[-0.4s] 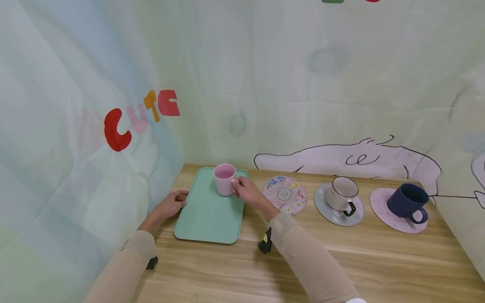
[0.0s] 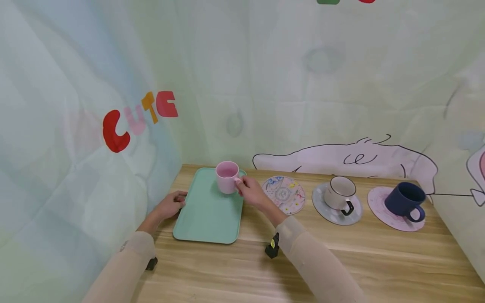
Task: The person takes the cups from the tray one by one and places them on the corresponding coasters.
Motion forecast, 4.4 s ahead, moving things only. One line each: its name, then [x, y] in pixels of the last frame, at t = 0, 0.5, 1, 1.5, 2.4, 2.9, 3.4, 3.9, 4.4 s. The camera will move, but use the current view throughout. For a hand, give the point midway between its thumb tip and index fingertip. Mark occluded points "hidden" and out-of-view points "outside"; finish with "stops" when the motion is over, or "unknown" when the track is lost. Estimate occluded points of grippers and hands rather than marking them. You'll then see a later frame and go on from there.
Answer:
pink cup: [227, 177] [236, 175] [246, 174] [253, 174] [270, 175] [276, 178] [282, 183] stops
right hand: [228, 183] [237, 184] [246, 184] [253, 184] [267, 185] [271, 188] [273, 192] stops

